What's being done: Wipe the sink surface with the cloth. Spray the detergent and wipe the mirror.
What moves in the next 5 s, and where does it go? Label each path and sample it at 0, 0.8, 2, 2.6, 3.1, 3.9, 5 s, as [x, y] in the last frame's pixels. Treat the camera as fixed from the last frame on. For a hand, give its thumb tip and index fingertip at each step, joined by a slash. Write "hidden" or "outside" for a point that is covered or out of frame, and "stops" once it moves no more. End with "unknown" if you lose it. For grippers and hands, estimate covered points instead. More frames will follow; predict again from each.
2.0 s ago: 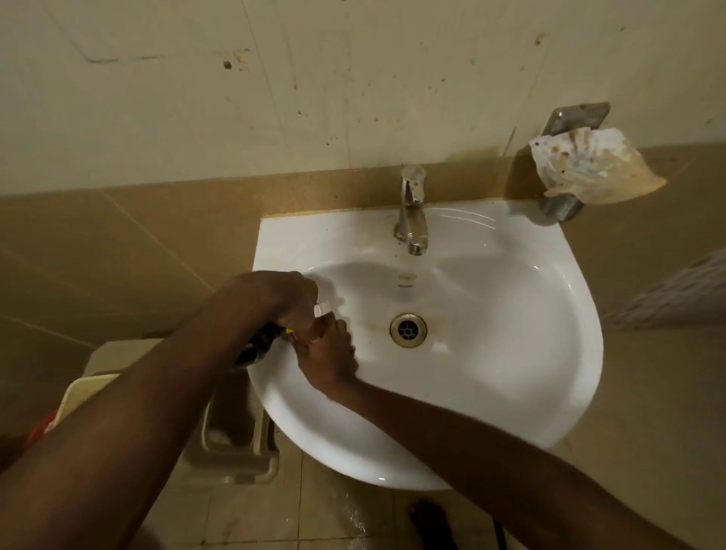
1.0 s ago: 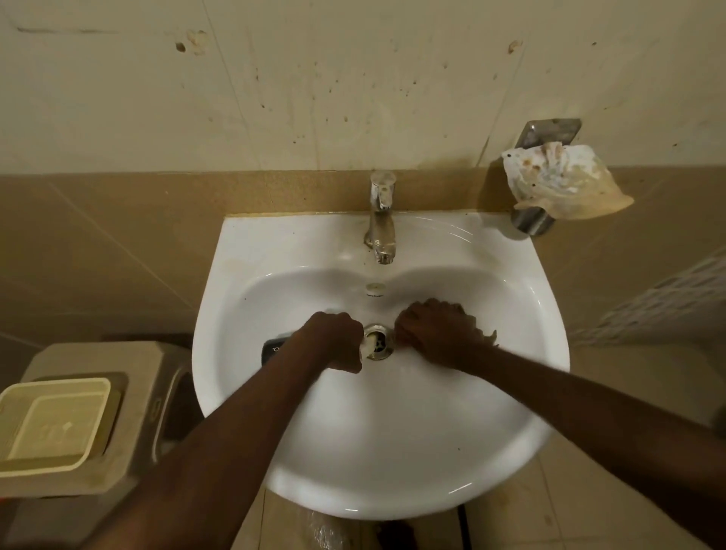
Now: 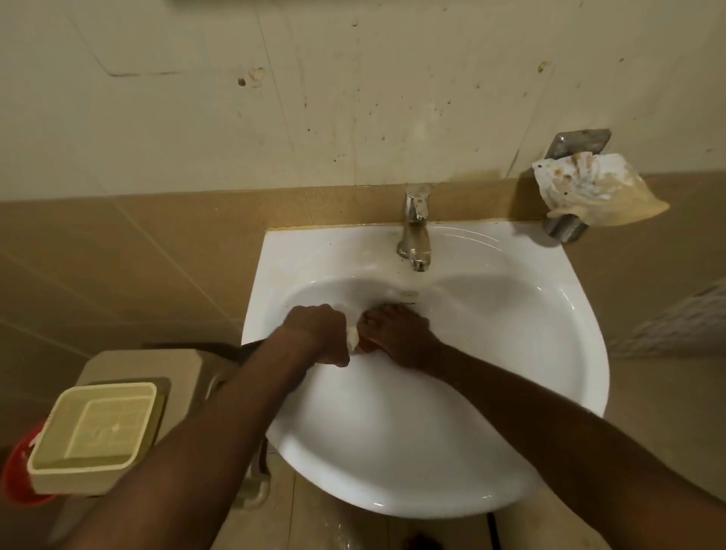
black spray bottle: [255, 352] [339, 384] [334, 434] [350, 386] [354, 398] [464, 412] hidden
beige cloth with red stripe: hidden [475, 408] [449, 381] [442, 367] [461, 416] [697, 360] hidden
left hand: [343, 351]/[338, 330] [413, 405]/[405, 387] [390, 392]/[376, 385] [398, 362]/[384, 349] [423, 367]/[401, 345] [637, 281]/[547, 280] unknown
right hand: [372, 339]/[370, 333] [450, 395]/[446, 380] [434, 346]/[446, 341] [427, 330]/[426, 321] [424, 378]/[422, 368] [667, 265]/[693, 202] unknown

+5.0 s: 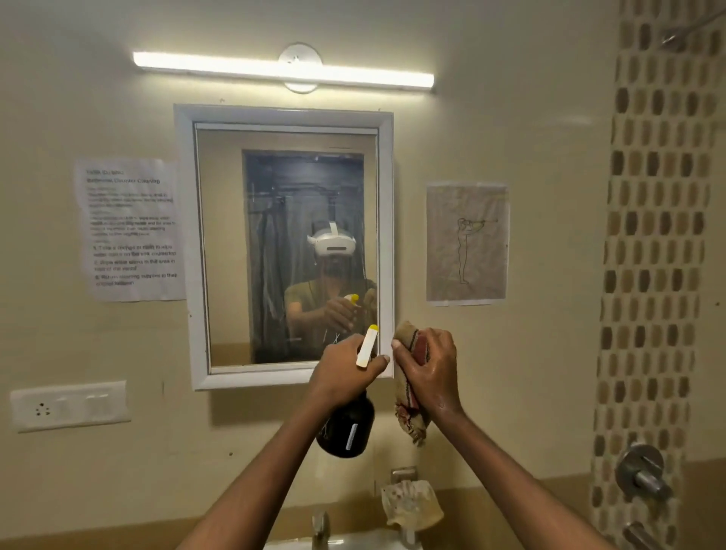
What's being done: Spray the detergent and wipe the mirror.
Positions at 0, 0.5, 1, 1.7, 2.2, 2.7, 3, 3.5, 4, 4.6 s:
black spray bottle: [347, 421] [358, 368] [363, 313] [371, 203] [376, 208] [384, 207] [386, 211] [377, 238] [375, 261] [369, 272]
beige cloth with red stripe: [411, 383] [418, 334] [409, 274] [413, 177] [422, 164] [423, 167] [416, 157] [425, 182] [426, 206] [424, 229]
left hand: [385, 354]/[369, 362] [393, 309]/[376, 318] [390, 257]/[378, 267] [395, 149]/[388, 163] [401, 159]/[392, 170] [406, 152]/[399, 171] [412, 156]/[403, 170] [404, 184]/[396, 195] [403, 209]/[394, 218] [393, 217]/[387, 228]
right hand: [394, 343]/[407, 347] [423, 296]/[424, 308] [414, 245]/[424, 245] [393, 137]/[403, 111] [401, 130]/[407, 102] [398, 133]/[404, 107] [389, 122]/[394, 96] [390, 164]/[381, 146] [390, 188]/[380, 173] [388, 213]/[380, 199]

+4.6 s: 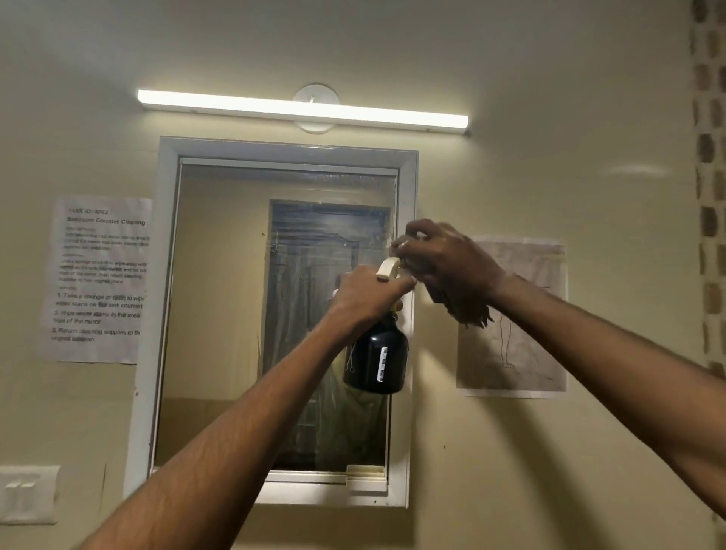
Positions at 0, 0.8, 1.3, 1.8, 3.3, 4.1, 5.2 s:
black spray bottle: [377, 353] [386, 371] [373, 411] [379, 406] [381, 455] [375, 534] outside
beige cloth with red stripe: [456, 295] [456, 286] [461, 345] [447, 294] [456, 382] [451, 434] [442, 427]
left hand: [414, 278]/[404, 292] [425, 295]/[410, 309] [416, 330]/[403, 340] [416, 325]/[400, 342] [418, 368]/[405, 383] [417, 435]/[400, 448] [410, 500]/[389, 511]
right hand: [409, 272]/[398, 254] [409, 262]/[397, 238] [409, 316]/[398, 294] [409, 262]/[399, 240] [407, 353]/[397, 335] [404, 394]/[397, 377] [405, 389]/[399, 368]

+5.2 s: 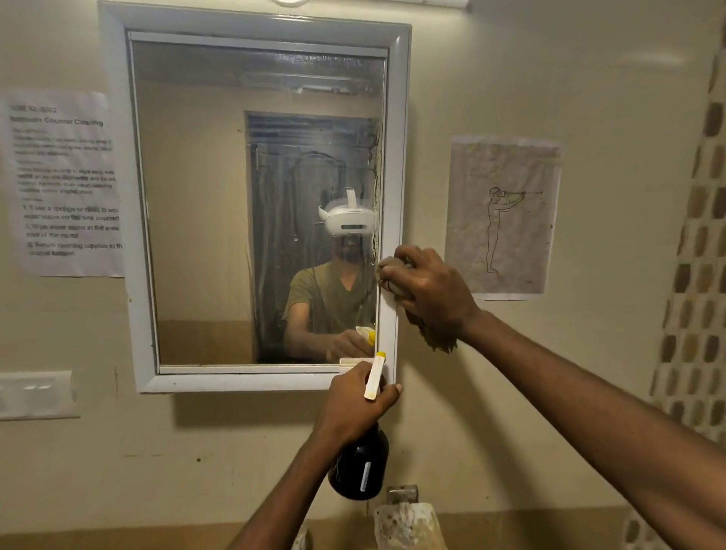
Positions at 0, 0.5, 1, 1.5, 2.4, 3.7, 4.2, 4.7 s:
black spray bottle: [360, 458] [346, 494] [337, 503] [309, 499] [289, 500] [170, 514] [125, 517] [78, 532]
beige cloth with red stripe: [427, 321] [425, 395] [410, 408] [384, 381] hidden [269, 388] [264, 388] [221, 391]
left hand: [397, 381]/[378, 390] [395, 420]/[373, 427] [387, 433]/[367, 437] [348, 429]/[336, 436] [328, 431]/[320, 429] [221, 433]/[209, 442] [181, 432]/[165, 446] [144, 443]/[134, 448]
right hand: [393, 289]/[387, 270] [389, 362]/[384, 351] [389, 386]/[383, 379] [394, 382]/[388, 384] [372, 389]/[362, 389] [243, 378]/[239, 379] [239, 381]/[237, 383] [190, 383]/[187, 387]

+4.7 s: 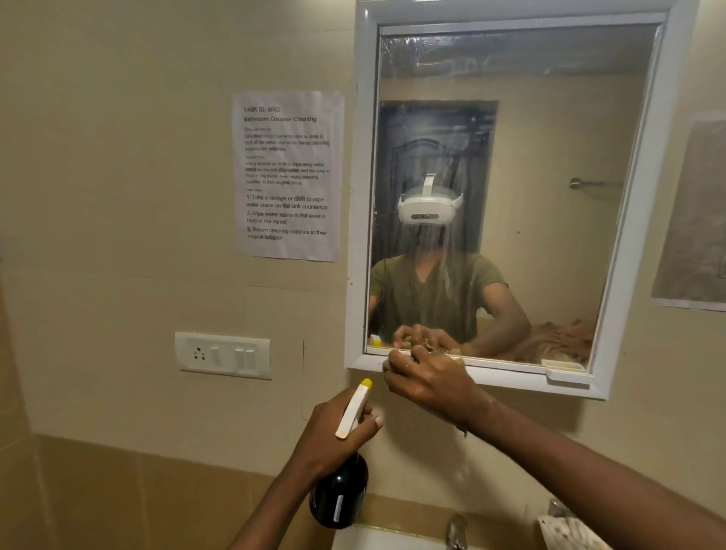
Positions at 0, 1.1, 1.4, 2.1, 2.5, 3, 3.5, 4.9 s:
black spray bottle: [339, 485] [273, 462] [271, 425] [285, 401] [280, 386] [284, 349] [300, 318] [306, 232]
beige cloth with red stripe: [429, 376] [385, 400] [393, 417] [385, 386] [367, 274] [385, 344] [379, 343] [372, 256]
left hand: [379, 417]/[367, 419] [321, 401]/[307, 406] [324, 370]/[311, 373] [331, 335]/[319, 339] [321, 316]/[310, 325] [328, 278]/[321, 291] [338, 237]/[326, 254] [344, 147]/[336, 167]
right hand: [400, 365]/[395, 369] [352, 345]/[349, 343] [353, 367]/[351, 367] [351, 331]/[349, 323] [355, 254]/[354, 240] [342, 290]/[343, 282] [345, 283]/[347, 269] [350, 235]/[344, 205]

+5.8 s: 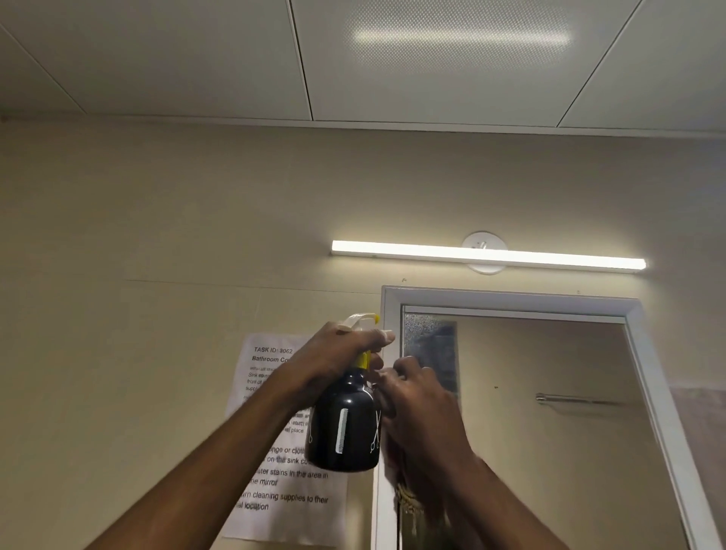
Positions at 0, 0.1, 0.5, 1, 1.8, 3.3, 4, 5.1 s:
black spray bottle: [344, 416] [344, 403] [335, 379] [345, 385] [406, 385] [579, 394] [649, 429] outside
beige cloth with red stripe: [402, 459] [402, 446] [391, 364] [399, 354] [500, 347] [626, 358] [721, 403] outside
left hand: [393, 333]/[385, 349] [395, 322]/[387, 336] [381, 305]/[373, 314] [393, 312]/[386, 320] [453, 318]/[437, 329] [613, 328]/[612, 337] [687, 354]/[686, 369] outside
right hand: [376, 428]/[378, 392] [374, 405]/[379, 377] [377, 308]/[385, 289] [384, 291]/[389, 279] [468, 301]/[476, 281] [572, 318]/[573, 295] [644, 365]/[629, 337] outside

